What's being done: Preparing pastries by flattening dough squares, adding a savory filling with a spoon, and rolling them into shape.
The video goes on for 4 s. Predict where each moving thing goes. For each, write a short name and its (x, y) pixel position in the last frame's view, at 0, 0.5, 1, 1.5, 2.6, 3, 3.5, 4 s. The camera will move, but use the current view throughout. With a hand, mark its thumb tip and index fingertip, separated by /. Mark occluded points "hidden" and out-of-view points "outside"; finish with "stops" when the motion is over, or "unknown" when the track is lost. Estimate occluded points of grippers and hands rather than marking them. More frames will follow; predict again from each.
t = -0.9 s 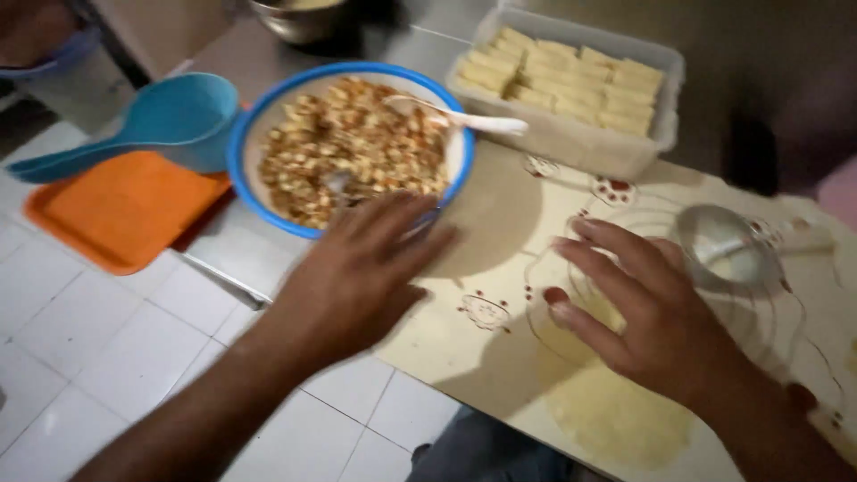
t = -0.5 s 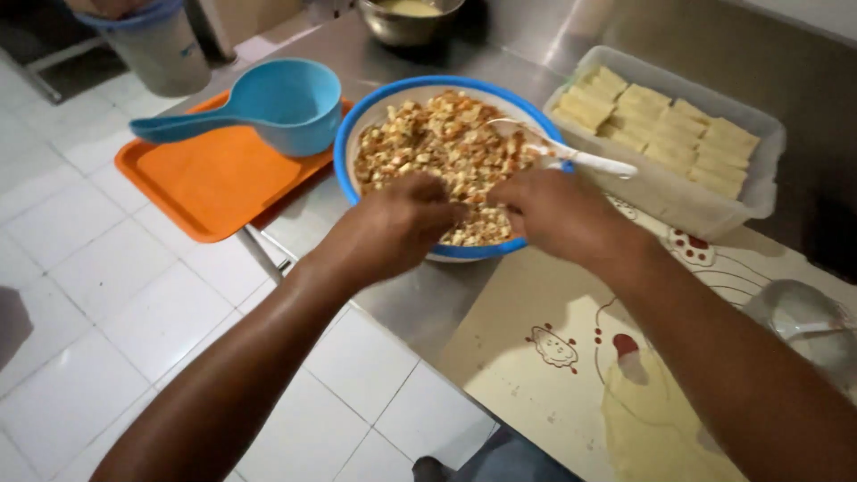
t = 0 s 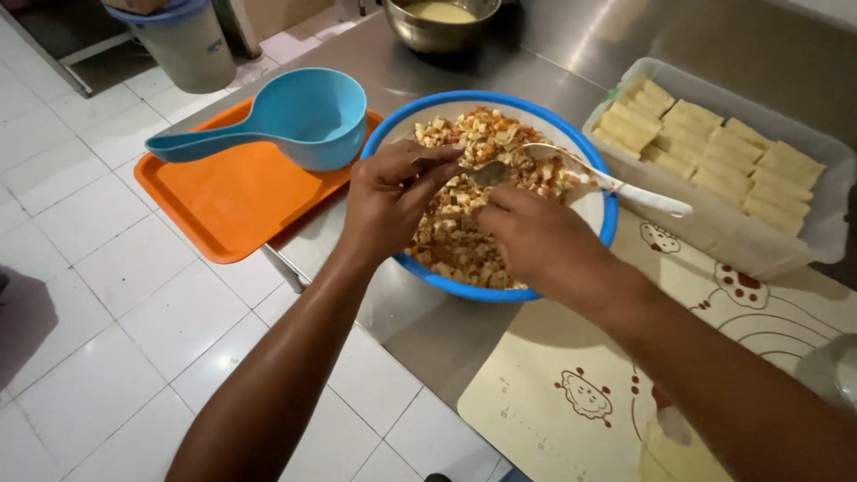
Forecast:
metal spoon: (453, 167) (441, 148) (440, 148) (439, 140) outside outside outside outside
metal spoon: hidden hidden (556, 271) (574, 254) outside outside stops
spoonful of savory filling: hidden hidden (517, 278) (527, 246) outside outside outside outside
left hand: (463, 164)/(461, 147) (429, 146)/(428, 125) (418, 146)/(423, 130) (413, 141)/(414, 120) outside outside outside outside
right hand: (495, 228)/(484, 224) (465, 245)/(459, 242) (569, 268)/(539, 280) (603, 255)/(571, 250) outside outside outside outside

